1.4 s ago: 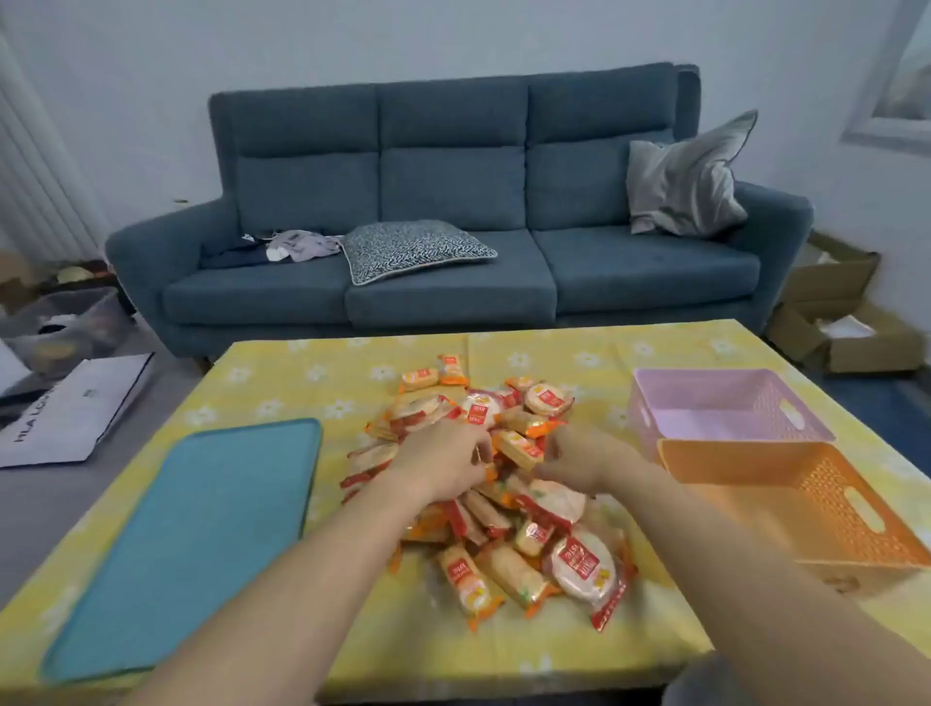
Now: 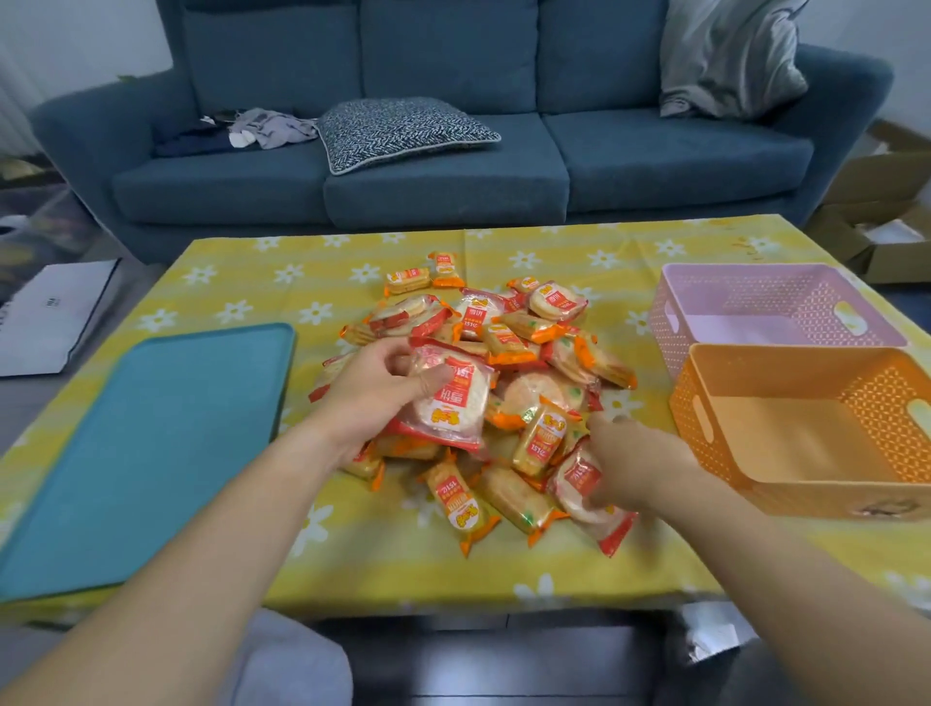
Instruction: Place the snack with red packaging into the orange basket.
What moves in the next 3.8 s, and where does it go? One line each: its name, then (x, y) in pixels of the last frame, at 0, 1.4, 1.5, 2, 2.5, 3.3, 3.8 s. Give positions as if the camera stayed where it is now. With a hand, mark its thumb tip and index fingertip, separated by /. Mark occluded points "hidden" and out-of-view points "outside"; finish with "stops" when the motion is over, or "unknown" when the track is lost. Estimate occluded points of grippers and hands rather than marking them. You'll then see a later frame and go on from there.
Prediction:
bunch of red rice cracker packets: (445, 396) (339, 366) (336, 365) (344, 343) (764, 346) (719, 446) (723, 433)
bunch of red rice cracker packets: (589, 492) (403, 362) (402, 363) (429, 326) (871, 356) (788, 456) (797, 441)
left hand: (458, 373)/(434, 349) (336, 347)/(343, 355) (334, 345)/(340, 353) (338, 310)/(353, 322) (780, 303)/(712, 294) (693, 427)/(672, 384) (722, 394)/(719, 355)
right hand: (582, 507)/(599, 443) (416, 341)/(429, 348) (414, 342)/(436, 347) (439, 300)/(477, 277) (865, 343)/(879, 320) (763, 447)/(780, 405) (797, 372)/(809, 351)

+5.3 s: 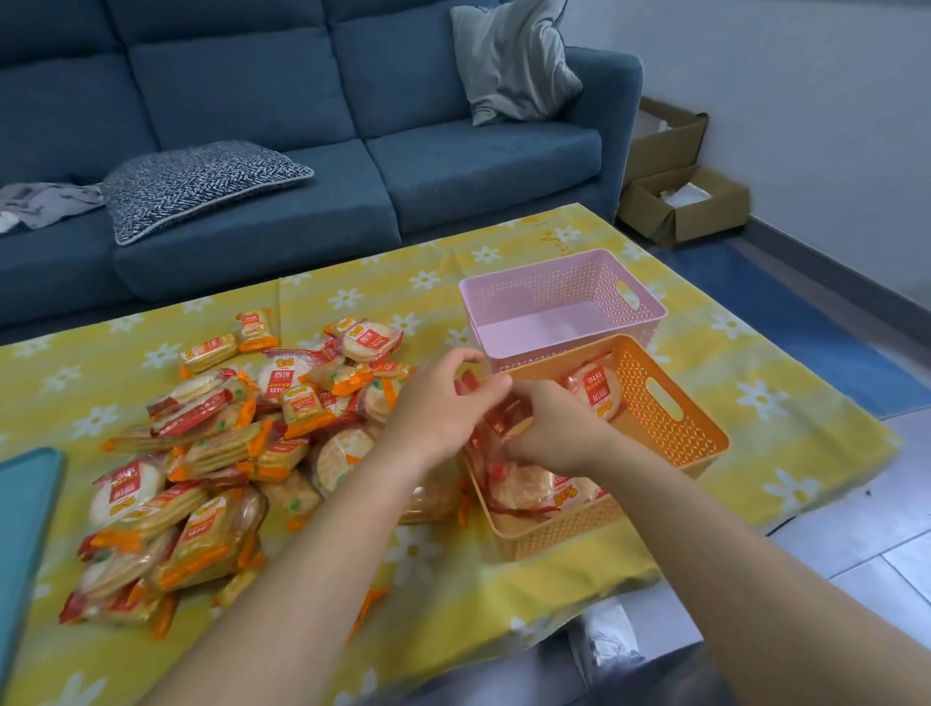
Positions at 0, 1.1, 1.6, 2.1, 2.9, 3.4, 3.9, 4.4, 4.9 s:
bunch of red rice cracker packets: (495, 419) (503, 445) (498, 448) (515, 435) (517, 441) (516, 419) (527, 431) (527, 431) (515, 419)
bunch of red rice cracker packets: (550, 480) (555, 476) (588, 465) (578, 463) (585, 460) (568, 463) (612, 432) (562, 441) (550, 420)
left hand: (504, 378)/(492, 361) (514, 425)/(514, 411) (509, 426)/(508, 411) (541, 461)/(533, 404) (532, 435)/(525, 415) (535, 441)/(531, 371) (541, 441)/(535, 401) (534, 441)/(535, 402) (533, 436)/(521, 373)
right hand: (502, 449)/(488, 419) (552, 421)/(540, 408) (594, 406)/(568, 406) (542, 417)/(518, 383) (583, 380)/(608, 371) (537, 438)/(546, 414) (612, 422)/(604, 414) (557, 408)/(571, 422) (551, 398)/(548, 414)

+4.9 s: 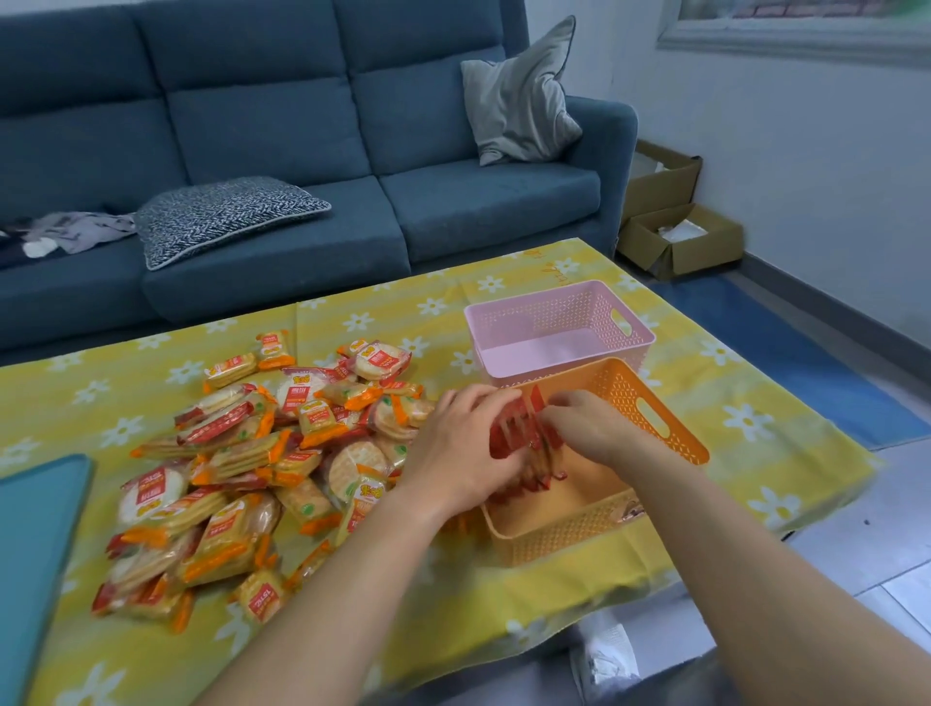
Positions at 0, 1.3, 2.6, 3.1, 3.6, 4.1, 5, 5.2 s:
bunch of red rice cracker packets: (514, 437) (474, 435) stops
bunch of red rice cracker packets: (544, 434) (529, 421) stops
stack of red rice cracker packets: hidden (293, 436) (342, 394) (608, 400) (584, 455) (596, 446) (588, 443) (598, 445)
left hand: (528, 448)/(518, 390) (277, 432)/(261, 418) (306, 390)/(315, 370) (543, 359)/(549, 361) (564, 444)/(572, 404) (580, 443)/(573, 384) (581, 450)/(577, 385) (581, 448)/(578, 406)
right hand: (546, 413)/(543, 430) (353, 427)/(330, 404) (389, 380)/(360, 376) (599, 390)/(616, 353) (609, 425)/(596, 406) (586, 397)/(565, 391) (584, 400)/(580, 411) (634, 400)/(611, 379)

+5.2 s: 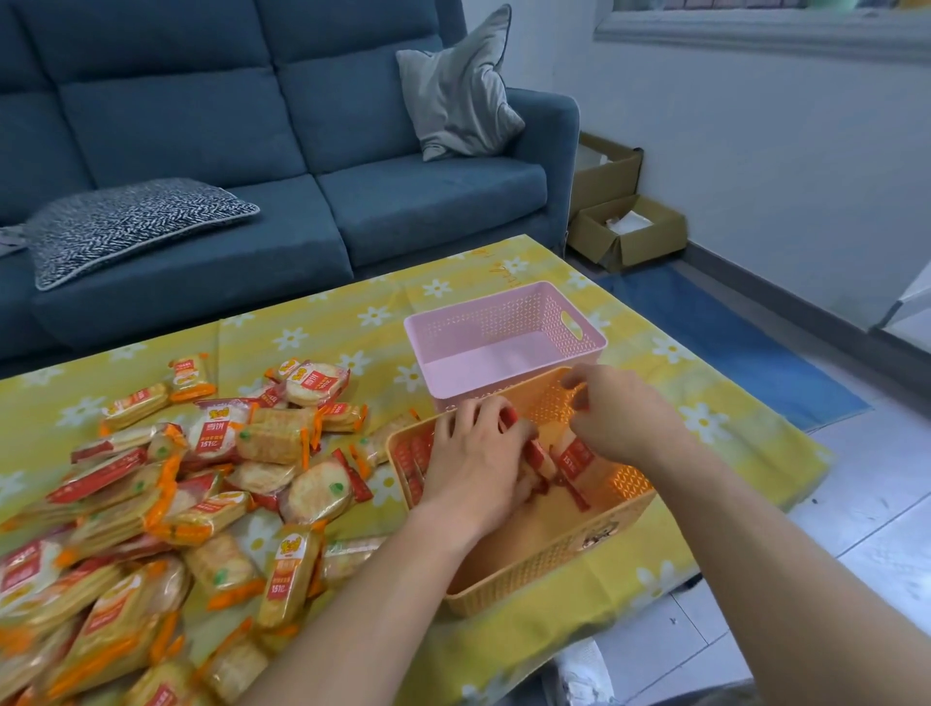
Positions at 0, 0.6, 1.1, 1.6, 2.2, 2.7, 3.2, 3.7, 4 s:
stack of red rice cracker packets: (556, 460) (545, 458) (545, 439) (542, 438) (504, 463) (510, 442) stops
handful of red rice cracker packets: hidden hidden hidden hidden hidden (294, 506) (311, 484) (318, 429) (270, 432)
left hand: (536, 471)/(531, 424) (539, 466)/(532, 429) (566, 454)/(528, 435) (565, 474)/(531, 432) (496, 462)/(493, 407) (185, 575)/(216, 561) (264, 467)/(259, 461) (237, 420)/(235, 412) (248, 448)/(260, 412)
right hand: (589, 414)/(564, 391) (583, 422)/(571, 403) (568, 430)/(547, 415) (555, 438)/(580, 442) (520, 423)/(535, 412) (328, 495)/(299, 470) (318, 509)/(333, 448) (323, 438)/(333, 408) (288, 438)/(282, 433)

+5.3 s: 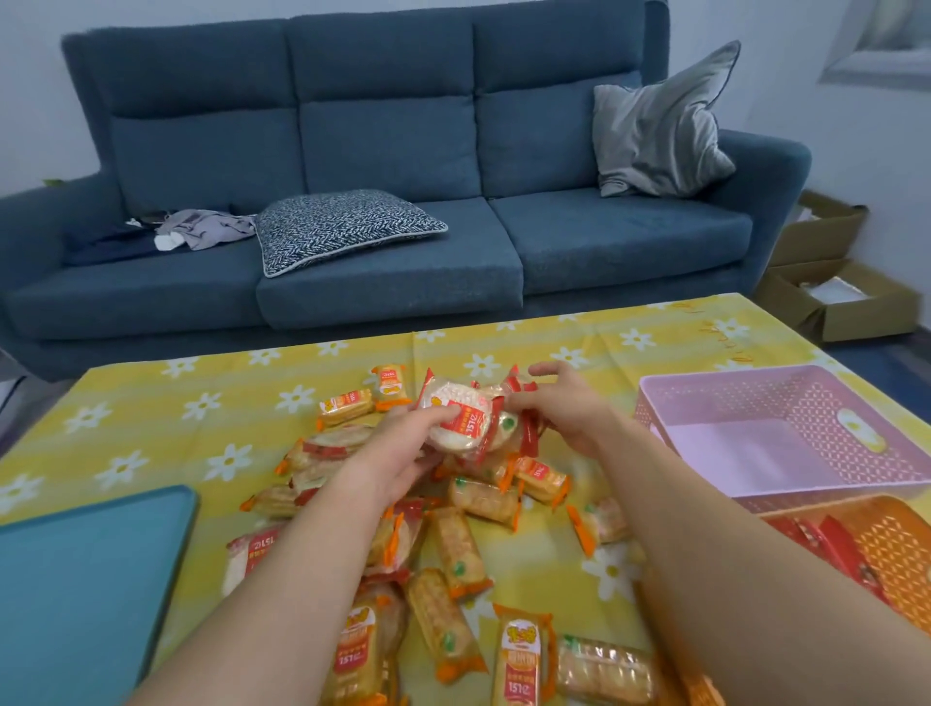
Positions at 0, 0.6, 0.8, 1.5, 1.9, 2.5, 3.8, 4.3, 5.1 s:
handful of red rice cracker packets: (477, 418) (794, 492) (873, 605) (841, 615) (919, 575) (883, 576) (912, 553) (880, 562) (886, 560)
left hand: (462, 410)/(455, 404) (857, 538)/(764, 461) outside/(838, 537) (859, 598)/(907, 580) outside outside/(904, 584) (921, 638)/(871, 557) (899, 621)/(892, 546) outside
right hand: (499, 409)/(524, 378) (871, 481)/(861, 445) outside outside/(916, 639) outside outside outside outside outside

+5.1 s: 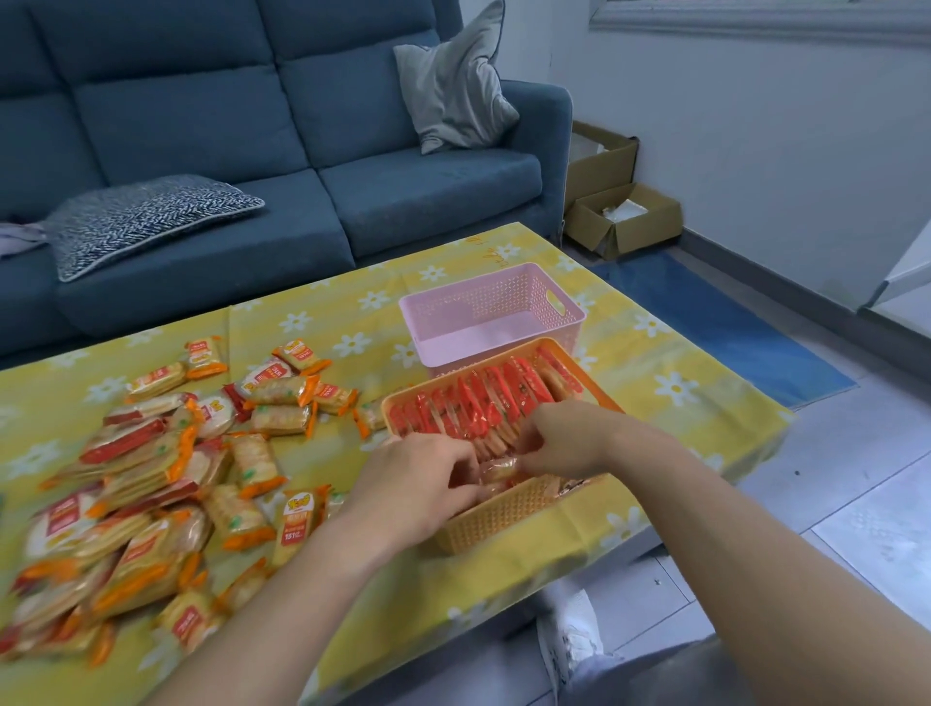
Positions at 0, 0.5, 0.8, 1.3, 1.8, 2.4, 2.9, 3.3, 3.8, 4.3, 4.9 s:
red round cracker packet: (450, 460) (435, 438) (435, 426) (435, 383) (418, 435) (418, 455) (412, 465) (426, 500) (426, 500) hidden hidden
red round cracker packet: (502, 469) (514, 393) (492, 384) (467, 380) (471, 431) (438, 468) (438, 480) (452, 497) (452, 497) hidden hidden
red round cracker packet: (61, 594) (61, 594) (61, 594) (61, 594) (61, 594) (61, 594) (61, 594) (61, 594) (55, 592) outside (62, 547)
red round cracker packet: (63, 521) (63, 521) (63, 521) (63, 521) (63, 521) (63, 521) (63, 521) (63, 521) (63, 521) (63, 521) (60, 494)
left hand: (494, 487)/(472, 477) (400, 410)/(421, 416) (398, 396)/(424, 410) (460, 412)/(437, 412) (407, 440)/(426, 425) (430, 443)/(423, 417) (424, 466)/(427, 446) (301, 478)/(306, 475) (62, 648)/(18, 566) outside (61, 507)/(65, 509)
right hand: (524, 462)/(534, 468) (532, 353)/(558, 393) (508, 385)/(509, 373) (464, 432)/(479, 401) (479, 434)/(494, 412) (426, 458)/(461, 453) (425, 474)/(444, 482) (366, 435)/(394, 438) (84, 625)/(60, 544) (84, 536)/(130, 521) (155, 477)/(209, 446)

